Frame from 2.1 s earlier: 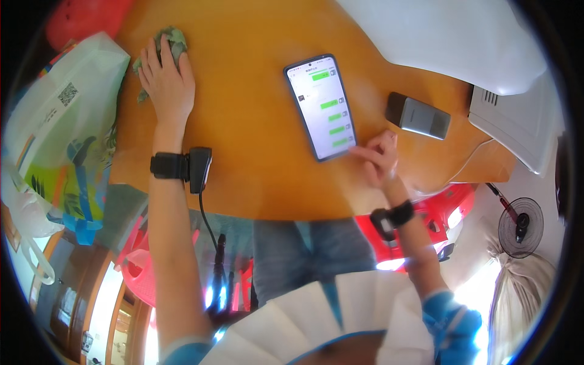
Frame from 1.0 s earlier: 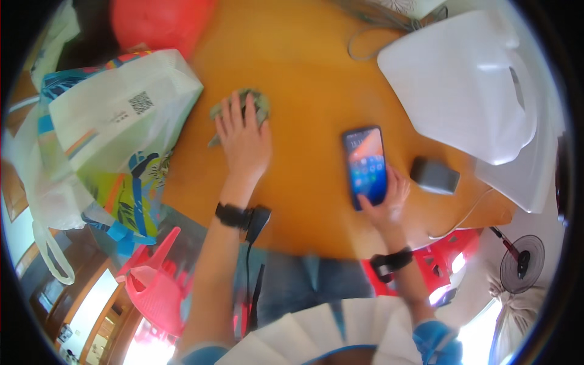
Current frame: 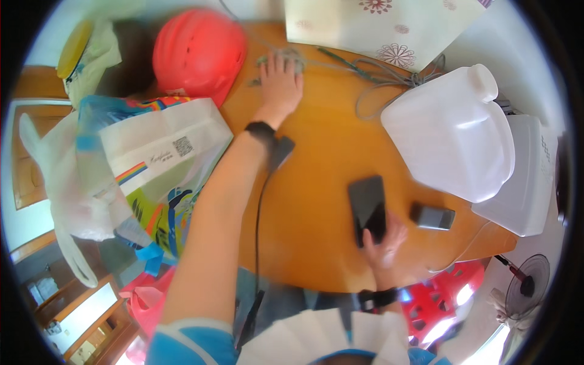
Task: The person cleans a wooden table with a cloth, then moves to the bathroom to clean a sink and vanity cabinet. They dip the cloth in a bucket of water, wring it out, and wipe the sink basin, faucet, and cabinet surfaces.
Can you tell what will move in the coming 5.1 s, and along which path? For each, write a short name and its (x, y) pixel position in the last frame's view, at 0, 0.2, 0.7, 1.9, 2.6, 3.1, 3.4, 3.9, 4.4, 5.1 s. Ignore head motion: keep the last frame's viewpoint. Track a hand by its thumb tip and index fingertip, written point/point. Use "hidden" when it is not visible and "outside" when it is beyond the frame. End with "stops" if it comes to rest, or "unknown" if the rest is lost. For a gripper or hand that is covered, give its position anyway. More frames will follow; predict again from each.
green cleaning cloth: (283, 63) (306, 158) (268, 95) (276, 233) (458, 269) (492, 239) (505, 238) (511, 241) hidden hidden
black smartphone: (368, 210) (368, 210) (377, 220) stops
left hand: (300, 75)/(291, 55) (319, 183)/(321, 156) (291, 99)/(278, 79) (275, 234)/(267, 221) (445, 269)/(452, 258) (482, 243)/(489, 232) (499, 244)/(503, 234) (516, 219)/(515, 210) (513, 208)/(517, 196) (513, 206)/(516, 192)
right hand: (367, 232)/(391, 212) (367, 230)/(384, 211) (370, 241)/(368, 232) (439, 283)/(441, 279) (486, 296)/(488, 294) (503, 271)/(504, 269) (528, 224)/(527, 221) (523, 199)/(518, 201) stops

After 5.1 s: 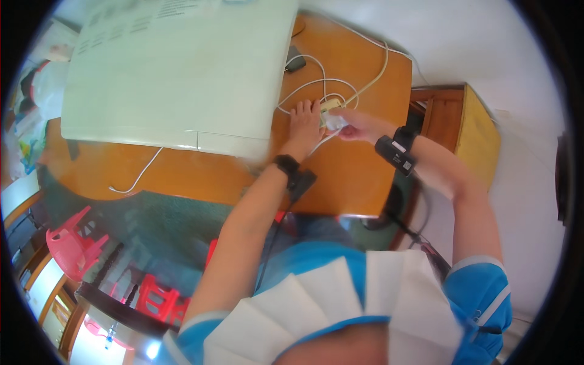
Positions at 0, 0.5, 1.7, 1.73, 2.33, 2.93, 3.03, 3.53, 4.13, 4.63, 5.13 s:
green cleaning cloth: hidden hidden (294, 185) (281, 180) (195, 224) (107, 292) (102, 290) (115, 325) (79, 298) (56, 278) (46, 261)
white charger with cable: (334, 120) (341, 97) (339, 105) (339, 105) hidden hidden hidden hidden hidden hidden hidden
left hand: (322, 127)/(317, 100) (322, 128)/(315, 99) (300, 184)/(303, 168) (288, 180)/(289, 163) (201, 213)/(199, 204) (104, 289)/(107, 281) (99, 288)/(103, 281) (118, 326)/(121, 327) (83, 297)/(84, 298) (58, 278)/(61, 277) (49, 262)/(50, 261)
right hand: (329, 110)/(328, 121) (342, 87)/(338, 97) (369, 127)/(364, 124) (369, 130)/(364, 127) (175, 145)/(177, 141) (89, 205)/(92, 207) (81, 199)/(84, 201) (60, 233)/(62, 235) (54, 246)/(56, 247) (29, 205)/(30, 207) (27, 194)/(28, 194)

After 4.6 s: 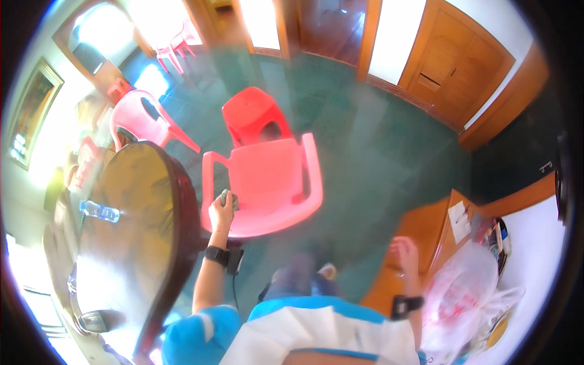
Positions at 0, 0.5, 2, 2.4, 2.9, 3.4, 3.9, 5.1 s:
green cleaning cloth: (229, 200) (274, 144) (201, 58) (179, 74) (153, 63) (136, 73) (127, 65) (123, 55)
left hand: (227, 193)/(228, 197) (272, 134)/(272, 139) (195, 57)/(199, 58) (172, 75)/(177, 74) (151, 63)/(153, 64) (134, 73)/(136, 73) (125, 64)/(127, 65) (122, 55)/(123, 56)
right hand: (398, 241)/(393, 239) (406, 144)/(403, 146) (274, 47)/(274, 48) (216, 42)/(215, 43) (198, 48)/(198, 49) (164, 51)/(164, 53) (159, 53)/(159, 54) (144, 51)/(144, 52)

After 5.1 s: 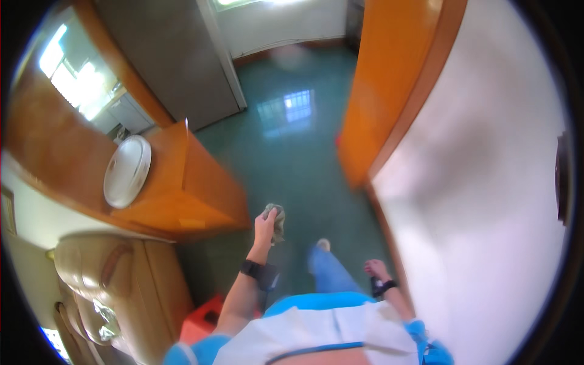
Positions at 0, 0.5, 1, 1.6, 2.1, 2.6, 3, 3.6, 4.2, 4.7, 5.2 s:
green cleaning cloth: (276, 221) (245, 174) (285, 81) (309, 52) (387, 47) (402, 46) (427, 46) stops
left hand: (271, 212)/(274, 213) (245, 149)/(249, 153) (289, 60)/(292, 64) (319, 35)/(320, 39) (394, 32)/(394, 35) (409, 34)/(409, 36) (433, 34)/(432, 36) (429, 34)/(431, 37) (434, 33)/(433, 34) (432, 37)/(431, 38) (432, 44)/(431, 45)
right hand: (368, 261)/(363, 262) (337, 140)/(333, 141) (337, 94)/(333, 95) (381, 81)/(378, 81) (412, 88)/(410, 88) (439, 72)/(437, 72) (449, 70)/(447, 70) (454, 53)/(453, 53) (457, 61)/(456, 61) (446, 46)/(445, 47) (441, 44)/(440, 45)

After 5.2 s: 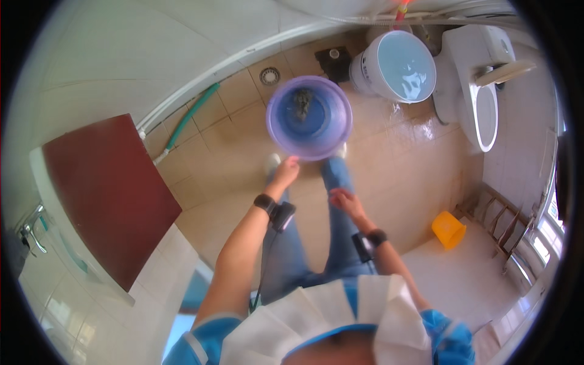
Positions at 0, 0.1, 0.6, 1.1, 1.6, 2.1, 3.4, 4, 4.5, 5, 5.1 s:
green cleaning cloth: (302, 102) (302, 102) (302, 97) (312, 116) (299, 114) (315, 120) (311, 160) (319, 149) (326, 139) hidden hidden
left hand: (297, 161)/(298, 155) (298, 160)/(298, 155) (306, 111)/(302, 104) (303, 113)/(300, 110) (301, 117)/(297, 115) (312, 115)/(309, 122) (307, 149)/(321, 146) (327, 137)/(318, 133) (330, 134)/(319, 146) (326, 141)/(332, 140) (325, 142)/(330, 144)
right hand: (340, 191)/(333, 191) (339, 186)/(332, 186) (336, 163)/(329, 162) (343, 158)/(336, 158) (341, 157)/(334, 156) (335, 148)/(330, 148) (291, 128)/(296, 132) (280, 114)/(289, 116) (289, 104)/(291, 109) (284, 136)/(270, 135) (280, 131)/(268, 135)

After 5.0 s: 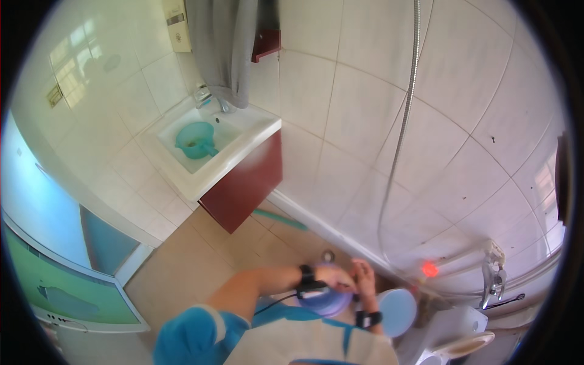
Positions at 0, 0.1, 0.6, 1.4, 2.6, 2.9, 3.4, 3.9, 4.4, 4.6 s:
green cleaning cloth: hidden hidden hidden hidden (277, 260) (215, 241) (216, 192) (206, 163) (188, 166) (196, 170)
left hand: (349, 291)/(350, 293) (347, 291)/(348, 294) (361, 290)/(359, 286) (363, 294)/(358, 295) (282, 271)/(284, 254) (215, 248)/(212, 228) (211, 190)/(213, 186) (203, 161)/(204, 157) (191, 157)/(197, 155) (188, 150)/(193, 147)
right hand: (358, 265)/(354, 262) (357, 264)/(351, 262) (364, 271)/(360, 269) (373, 280)/(369, 280) (289, 254)/(286, 253) (223, 239)/(221, 238) (220, 192)/(221, 193) (214, 166)/(219, 167) (199, 165)/(199, 167) (206, 159)/(207, 161)

